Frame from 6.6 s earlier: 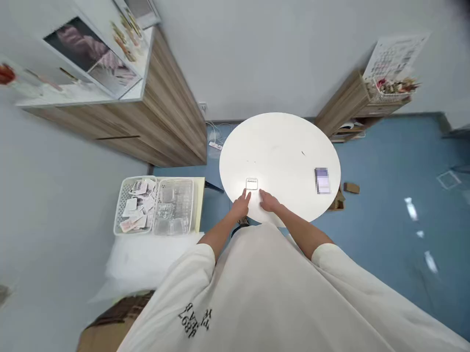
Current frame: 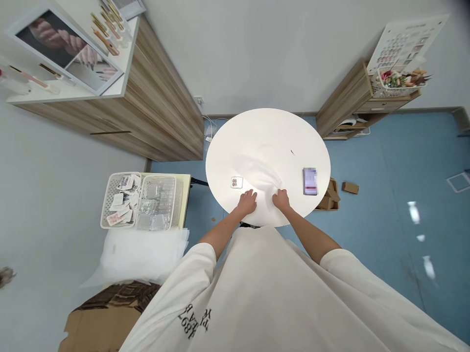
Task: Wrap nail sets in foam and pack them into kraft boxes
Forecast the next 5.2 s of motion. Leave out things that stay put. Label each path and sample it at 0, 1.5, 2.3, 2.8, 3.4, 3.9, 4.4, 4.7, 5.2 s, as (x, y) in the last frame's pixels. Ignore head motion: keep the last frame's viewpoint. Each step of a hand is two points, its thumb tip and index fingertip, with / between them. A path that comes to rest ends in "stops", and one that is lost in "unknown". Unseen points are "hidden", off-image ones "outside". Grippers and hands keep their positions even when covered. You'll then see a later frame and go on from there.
small clear nail set case: (236, 182) (236, 182) (238, 182) (262, 189) (266, 187) stops
white translucent foam sheet: (258, 182) (262, 186) (259, 188) (263, 189) (266, 189) (265, 188) (267, 196) stops
left hand: (254, 203)/(257, 195) (255, 205)/(260, 199) (231, 186)/(238, 183) (258, 195)/(263, 188) (264, 193)/(269, 187) (259, 189)/(261, 185) (260, 184)/(266, 179) (262, 197)/(269, 194) (262, 193)/(269, 187)
right hand: (276, 195)/(275, 195) (273, 202)/(270, 195) (271, 204)/(270, 199) (275, 208)/(274, 202) (280, 208)/(275, 206) (278, 204)/(275, 202) (280, 189)/(279, 189) (280, 187)/(279, 188) (282, 190)/(278, 186)

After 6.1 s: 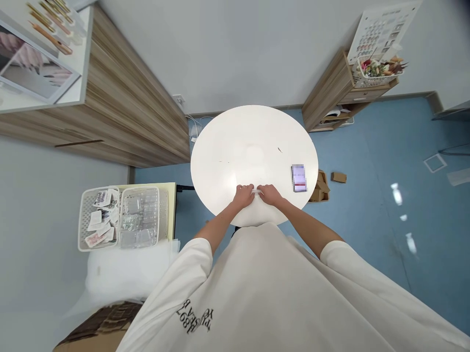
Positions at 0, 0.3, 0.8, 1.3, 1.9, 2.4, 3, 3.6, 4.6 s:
white translucent foam sheet: (256, 199) (256, 194) (255, 194) (256, 203) (255, 195) (260, 193) (260, 193) (262, 191) (258, 182)
left hand: (253, 193)/(254, 191) (251, 190)/(254, 182) (250, 195)/(253, 181) (251, 207)/(253, 197) (248, 198)/(253, 188) (250, 197)/(256, 185) (250, 198)/(256, 188) (251, 197)/(254, 189) (250, 189)/(253, 176)
right hand: (261, 193)/(258, 191) (259, 185)/(257, 183) (259, 190)/(257, 182) (262, 206)/(257, 198) (261, 191)/(259, 185) (268, 197)/(265, 189) (268, 199)/(268, 187) (270, 194)/(273, 185) (271, 193)/(274, 185)

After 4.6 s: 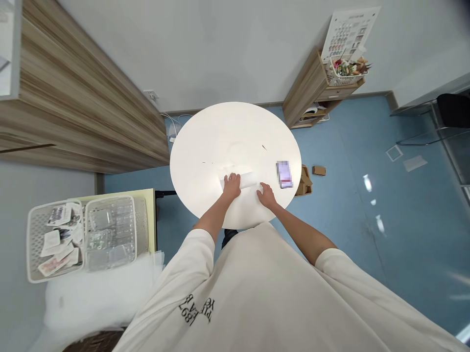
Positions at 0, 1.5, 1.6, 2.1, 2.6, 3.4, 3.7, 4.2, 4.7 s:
white translucent foam sheet: (245, 182) (231, 191) (230, 190) (229, 191) (233, 187) (236, 186) (237, 186) (235, 185) (237, 190)
left hand: (237, 189)/(239, 176) (227, 203)/(230, 194) (224, 203)/(223, 195) (228, 200)/(223, 197) (234, 198)/(230, 196) (238, 197)/(238, 192) (234, 202)/(238, 192) (234, 202)/(239, 190) (237, 208)/(240, 197)
right hand: (259, 191)/(261, 184) (243, 195)/(239, 189) (243, 196)/(239, 189) (241, 198)/(237, 191) (242, 198)/(238, 188) (248, 198)/(239, 192) (248, 200)/(239, 192) (250, 202)/(239, 196) (247, 204)/(240, 202)

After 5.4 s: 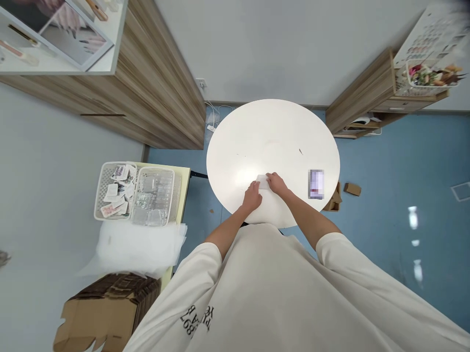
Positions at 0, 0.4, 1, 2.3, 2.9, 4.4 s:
white translucent foam sheet: (263, 182) (263, 181) (252, 179) (225, 172) stops
kraft cardboard box blank: (93, 324) (93, 324) (93, 324) (93, 324) (93, 324) (103, 316)
left hand: (259, 196)/(260, 182) (258, 199)/(265, 185) (249, 197)/(254, 183) (228, 202)/(231, 188) (230, 250)/(226, 236) (126, 344)/(124, 329)
right hand: (267, 180)/(265, 176) (271, 183)/(271, 180) (258, 186)/(257, 180) (247, 199)/(244, 190) (244, 238)/(237, 229) (129, 327)/(119, 325)

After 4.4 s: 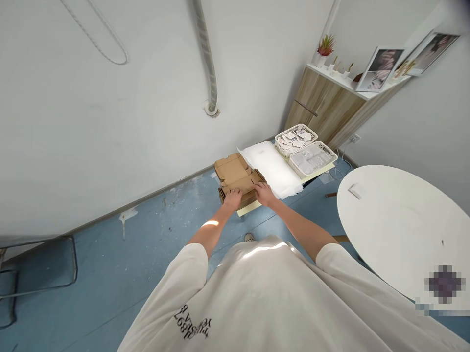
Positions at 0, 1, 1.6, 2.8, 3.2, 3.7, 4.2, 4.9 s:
kraft cardboard box blank: (236, 176) (276, 162) (401, 209) (406, 220) (390, 221) stops
left hand: (240, 199)/(242, 193) (285, 180)/(289, 167) (403, 227)/(417, 216) (390, 219)/(403, 223) (371, 223)/(379, 221) (384, 225)/(385, 225) stops
right hand: (257, 193)/(251, 187) (292, 172)/(288, 160) (416, 227)/(416, 212) (403, 239)/(407, 229) (385, 240)/(390, 234) (396, 237)/(393, 234) (415, 232)/(410, 229) (407, 230)/(407, 226)

